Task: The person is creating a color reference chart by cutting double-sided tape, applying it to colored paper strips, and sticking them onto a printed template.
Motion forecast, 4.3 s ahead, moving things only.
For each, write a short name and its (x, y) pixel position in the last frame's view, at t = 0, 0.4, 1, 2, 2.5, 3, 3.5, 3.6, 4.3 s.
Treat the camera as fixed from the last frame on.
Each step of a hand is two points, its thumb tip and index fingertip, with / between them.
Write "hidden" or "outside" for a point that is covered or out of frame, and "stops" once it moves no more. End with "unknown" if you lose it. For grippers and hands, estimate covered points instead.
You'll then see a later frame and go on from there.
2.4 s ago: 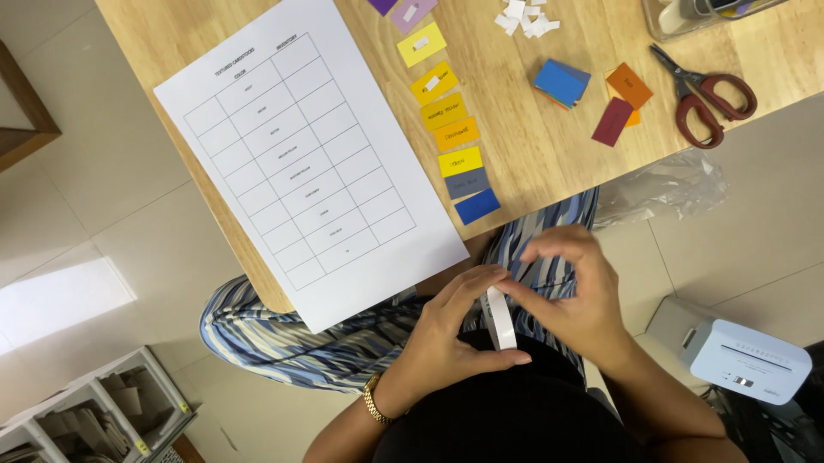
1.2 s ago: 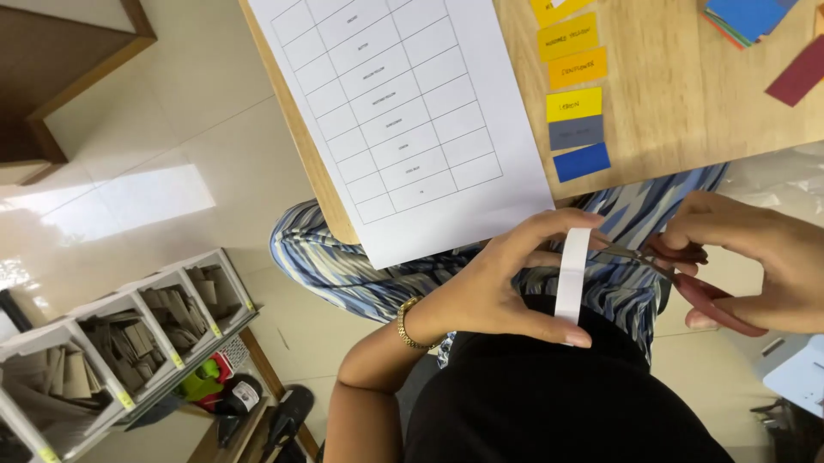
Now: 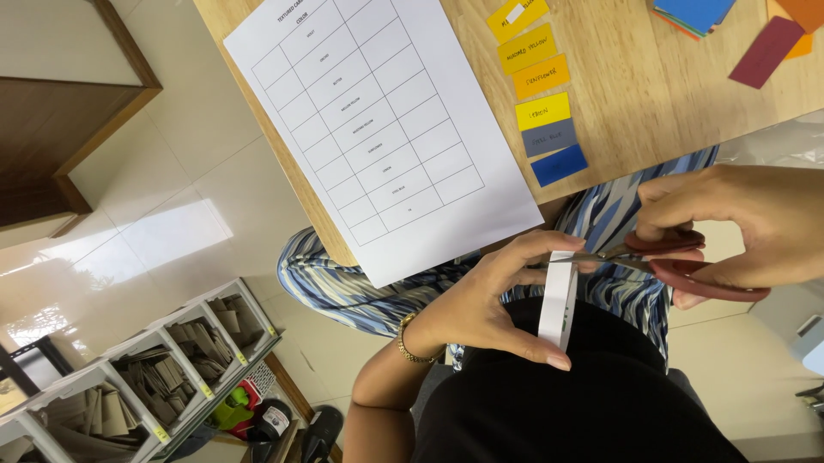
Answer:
white double-sided tape roll: (558, 306) (556, 306) (545, 280) (554, 285) (557, 282) (565, 288) (548, 274) (548, 275) (528, 298)
red-handled scissors: (650, 261) (647, 259) (622, 239) (639, 253) (642, 249) (655, 258) outside outside hidden
left hand: (560, 369)/(582, 246) (561, 368)/(580, 242) (561, 321)/(518, 203) (569, 338)/(532, 210) (573, 336)/(534, 205) (575, 342)/(548, 207) (562, 331)/(512, 192) (562, 330)/(512, 191) (562, 353)/(524, 199)
right hand: (667, 308)/(678, 274) (657, 285)/(674, 275) (633, 264)/(667, 238) (647, 285)/(644, 271) (649, 280)/(678, 265) (661, 297)/(676, 263) (815, 92)/outside (823, 85)/outside (544, 192)/(550, 184)

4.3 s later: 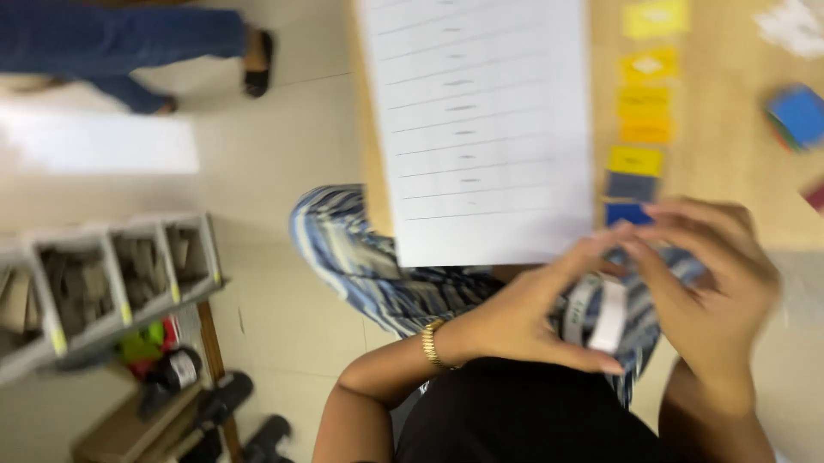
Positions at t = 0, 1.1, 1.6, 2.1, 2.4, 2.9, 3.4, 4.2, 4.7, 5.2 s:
white double-sided tape roll: (595, 314) (592, 316) (578, 307) (526, 300) (508, 291) (502, 273) (509, 278) (538, 284) stops
small white tape piece: hidden hidden hidden (716, 158) (669, 98) (647, 99) (642, 101) (636, 94) stops
small white tape piece: hidden hidden hidden hidden hidden hidden hidden (624, 193) (653, 130) (639, 127)
left hand: (610, 373)/(624, 224) (603, 360)/(622, 222) (591, 350)/(602, 215) (535, 352)/(531, 217) (514, 336)/(500, 212) (505, 319)/(503, 200) (514, 325)/(506, 201) (555, 327)/(533, 194) (549, 327)/(553, 210) (549, 327)/(554, 214)
right hand: (627, 227)/(639, 221) (645, 207)/(655, 208) unknown

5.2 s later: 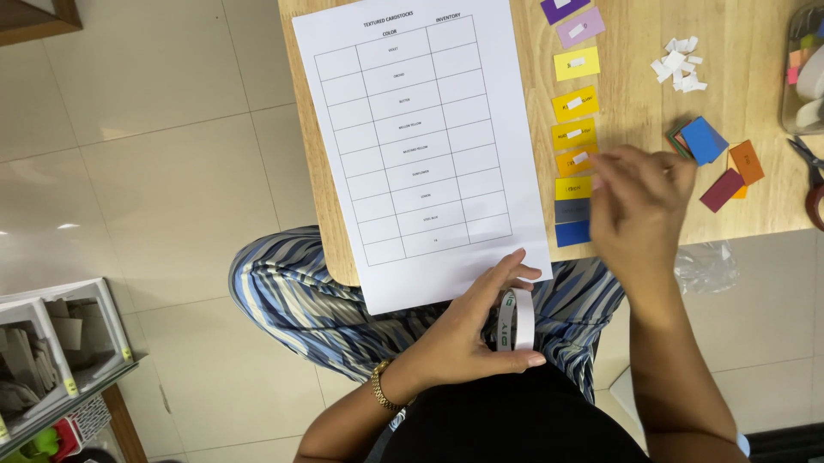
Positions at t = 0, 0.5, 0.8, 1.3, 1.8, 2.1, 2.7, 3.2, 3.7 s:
white double-sided tape roll: (515, 322) (521, 336) (524, 366) (530, 379) (542, 400) (536, 309) (540, 301) (542, 285) (550, 282)
left hand: (538, 363)/(523, 251) (544, 376)/(530, 261) (543, 412)/(526, 278) (543, 399)/(553, 326) (542, 435)/(563, 346) (562, 376)/(538, 262) (554, 330)/(547, 260) (525, 278)/(550, 266) (548, 308)/(558, 262)
right hand: (602, 171)/(593, 154) (578, 181)/(575, 154) (576, 163)/(577, 134) (598, 165)/(580, 135) (644, 245)/(631, 229) (571, 293)/(554, 264) (557, 275)/(555, 264) (561, 262)/(567, 250) (570, 253)/(579, 255)

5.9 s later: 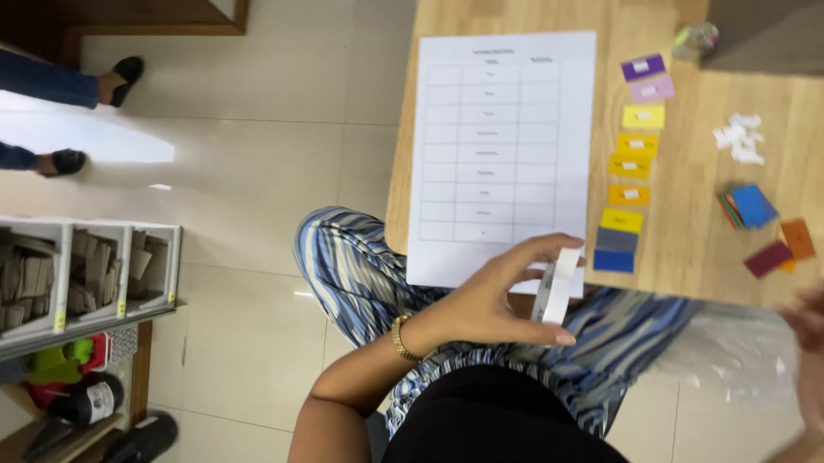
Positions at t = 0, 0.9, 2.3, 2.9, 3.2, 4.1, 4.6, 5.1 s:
white double-sided tape roll: (556, 288) (563, 311) (560, 288) (566, 307) (566, 311) (566, 297) (568, 312) (572, 311)
red-handled scissors: hidden (643, 307) (637, 290) (629, 319) (637, 324) (635, 312) stops
left hand: (567, 341)/(581, 246) (580, 368)/(600, 274) (571, 337)/(572, 238) (580, 344)/(605, 282) (578, 348)/(606, 298) (575, 349)/(593, 256) (575, 365)/(604, 274) (578, 366)/(610, 266)
right hand: (777, 313)/(795, 283) (637, 349)/(631, 299) (642, 311)/(639, 271) (628, 354)/(622, 302) (629, 361)/(623, 310) (631, 352)/(621, 301) (624, 340)/(605, 305) (621, 331)/(607, 303)

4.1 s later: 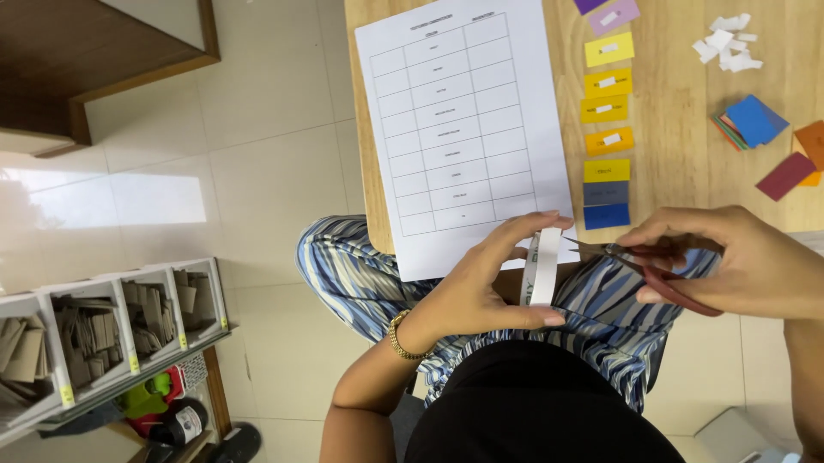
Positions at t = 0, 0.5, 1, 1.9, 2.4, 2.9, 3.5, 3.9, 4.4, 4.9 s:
white double-sided tape roll: (541, 270) (549, 284) (548, 284) (555, 273) (555, 266) (558, 271) (552, 279) (556, 285) (558, 288) (560, 281)
red-handled scissors: (637, 262) (635, 268) (639, 262) (625, 251) (621, 254) (608, 256) (651, 280) (639, 272) (634, 272) (664, 285)
left hand: (559, 323)/(563, 220) (566, 337)/(578, 236) (565, 339)/(579, 228) (583, 329)/(569, 213) (585, 311)/(581, 213) (587, 310)/(592, 218) (575, 325)/(591, 246) (579, 334)/(602, 255) (580, 335)/(604, 257) (581, 334)/(598, 219)
right hand: (639, 305)/(620, 254) (629, 294)/(604, 261) (629, 283)/(609, 256) (569, 267)/(592, 232) (573, 245)/(606, 231) (566, 239)/(590, 218) (637, 325)/(601, 278) (631, 317)/(588, 271) (625, 317)/(592, 277) (656, 330)/(609, 255)

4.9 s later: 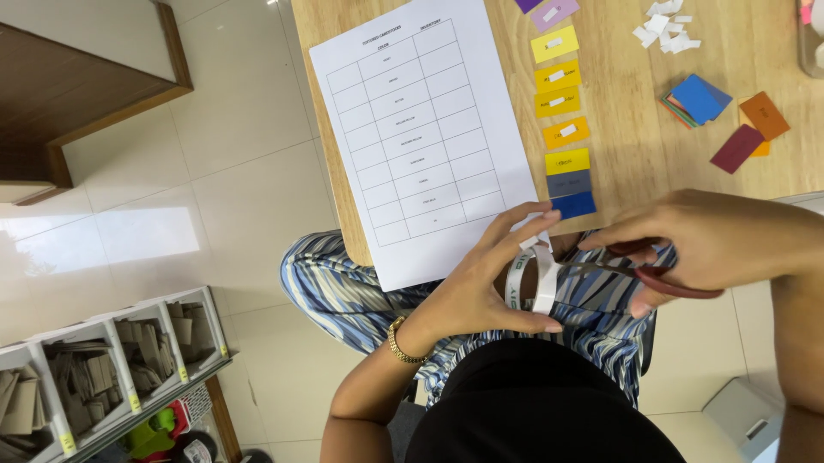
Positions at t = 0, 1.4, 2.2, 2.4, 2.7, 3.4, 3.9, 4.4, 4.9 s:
white double-sided tape roll: (530, 282) (569, 304) (495, 287) (472, 282) (471, 285) (505, 311) (513, 314) (511, 310) (506, 318)
red-handled scissors: (637, 273) outside outside outside outside outside outside outside hidden
small white tape piece: hidden hidden hidden hidden (478, 214) (505, 229) (525, 239) (547, 214) (568, 190)
square white tape piece: (529, 243) (544, 241) (483, 230) (461, 228) (451, 226) (479, 242) (494, 251) (494, 246) (496, 257)
left hand: (557, 332)/(560, 217) (571, 358)/(568, 201) (503, 320)/(507, 207) (483, 318)/(486, 208) (478, 320)/(469, 202) (510, 346)/(493, 218) (519, 357)/(515, 222) (517, 349)/(516, 223) (512, 351)/(523, 238)
right hand: (634, 318)/(583, 248) (573, 206)/(568, 197) (575, 166)/(579, 167) (574, 166)/(582, 164) (576, 169)/(607, 161) (520, 234)/(520, 231) (529, 236)/(531, 229) (557, 224)/(564, 220) (577, 184)/(585, 200)

